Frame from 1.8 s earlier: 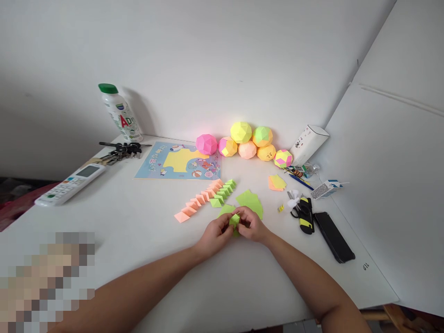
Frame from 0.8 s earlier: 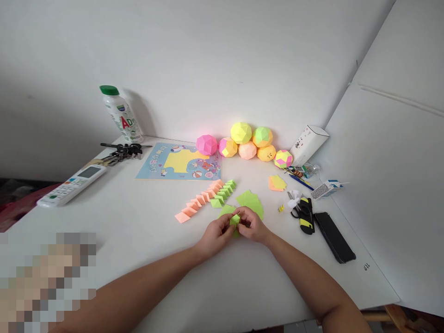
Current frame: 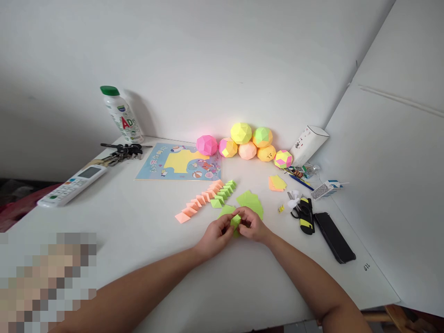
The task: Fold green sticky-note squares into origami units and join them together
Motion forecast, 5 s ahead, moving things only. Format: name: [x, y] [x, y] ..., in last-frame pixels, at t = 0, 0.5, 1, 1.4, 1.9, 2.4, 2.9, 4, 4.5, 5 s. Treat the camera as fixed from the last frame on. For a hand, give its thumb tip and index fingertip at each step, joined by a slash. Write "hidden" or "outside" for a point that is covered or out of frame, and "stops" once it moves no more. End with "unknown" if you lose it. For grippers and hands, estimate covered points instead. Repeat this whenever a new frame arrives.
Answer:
left hand: [235, 226]/[238, 221] [236, 227]/[237, 223] [235, 221]/[231, 224] [232, 217]/[225, 221] [233, 217]/[230, 221] [231, 215]/[226, 222] [233, 216]/[231, 222] [234, 223]/[235, 214] [234, 225]/[237, 215] [234, 227]/[238, 218]
right hand: [238, 229]/[234, 216] [238, 226]/[234, 216] [237, 221]/[239, 220] [234, 226]/[236, 215] [238, 224]/[235, 222] [234, 225]/[234, 225] [236, 224]/[232, 225] [235, 222]/[238, 221] [235, 225]/[235, 212] [238, 229]/[234, 215]

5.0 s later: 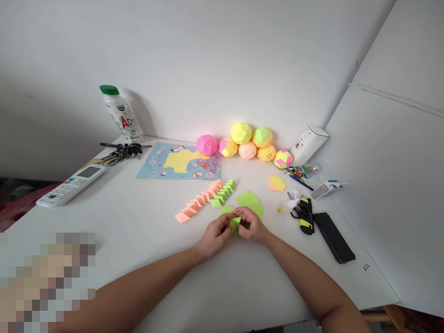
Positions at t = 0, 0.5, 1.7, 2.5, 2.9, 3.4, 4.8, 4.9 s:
green folded origami unit: [235, 222] [234, 222] [233, 216] [237, 209] [213, 211] [207, 208] [212, 206] [212, 206]
left hand: [234, 227]/[238, 218] [231, 224]/[237, 216] [229, 214]/[233, 215] [240, 243]/[247, 240] [241, 243]/[248, 237] [241, 243]/[247, 239] [227, 219]/[232, 218] [225, 217]/[229, 214]
right hand: [238, 230]/[233, 215] [240, 227]/[233, 216] [237, 219]/[238, 219] [245, 210]/[247, 211] [226, 209]/[225, 211] [222, 209]/[220, 213] [238, 230]/[232, 226] [238, 231]/[232, 226]

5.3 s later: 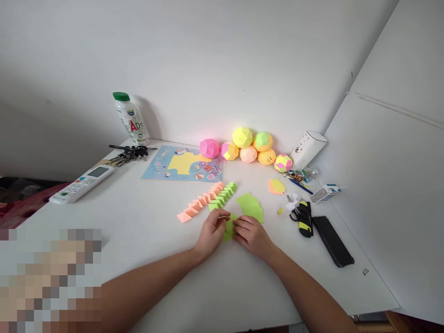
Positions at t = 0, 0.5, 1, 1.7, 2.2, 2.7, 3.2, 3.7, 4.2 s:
green sticky-note square: [230, 227] [229, 225] [239, 224] [240, 223] [234, 228] [238, 227] [237, 226] [237, 229] [237, 230]
left hand: [225, 220]/[230, 217] [222, 216]/[225, 214] [234, 222]/[233, 226] [233, 220]/[225, 232] [232, 220]/[230, 233] [235, 223]/[238, 231] [238, 230]/[241, 227] [239, 232]/[241, 235] [239, 232]/[241, 234]
right hand: [235, 234]/[232, 233] [236, 233]/[231, 232] [248, 221]/[244, 217] [248, 223]/[248, 230] [243, 234]/[236, 238] [242, 230]/[241, 232] stops

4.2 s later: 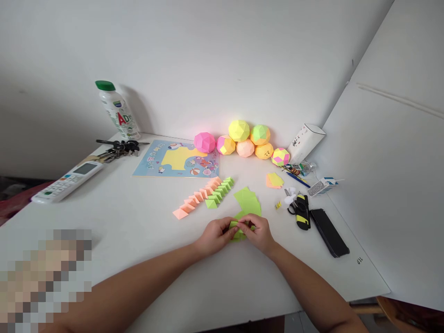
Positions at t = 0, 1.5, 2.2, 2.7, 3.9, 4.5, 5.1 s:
left hand: [237, 227]/[239, 229] [238, 224]/[236, 223] [236, 225]/[236, 222] [234, 229]/[238, 224] [236, 222]/[236, 226] [234, 221]/[235, 219] [233, 220]/[234, 219]
right hand: [239, 224]/[239, 226] [239, 225]/[237, 223] [239, 225]/[238, 225] [237, 234]/[238, 234] [241, 222]/[241, 224] [241, 222]/[237, 220] [240, 228]/[240, 213]

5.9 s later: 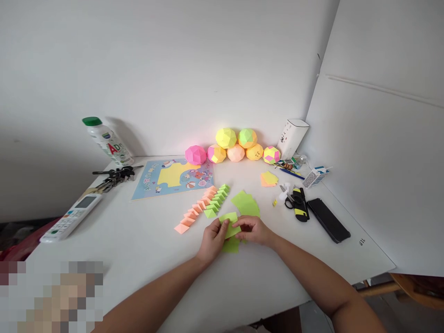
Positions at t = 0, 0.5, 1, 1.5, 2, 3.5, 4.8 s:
left hand: [230, 221]/[230, 229] [233, 225]/[236, 225] [235, 227]/[236, 225] [235, 227]/[237, 225] [235, 227]/[234, 233] [236, 227]/[235, 231] [238, 231]/[238, 233]
right hand: [236, 237]/[233, 229] [239, 225]/[239, 227] [239, 223]/[239, 222] [239, 223]/[239, 223] [239, 223]/[238, 223] [239, 222]/[241, 229] [243, 233]/[241, 230]

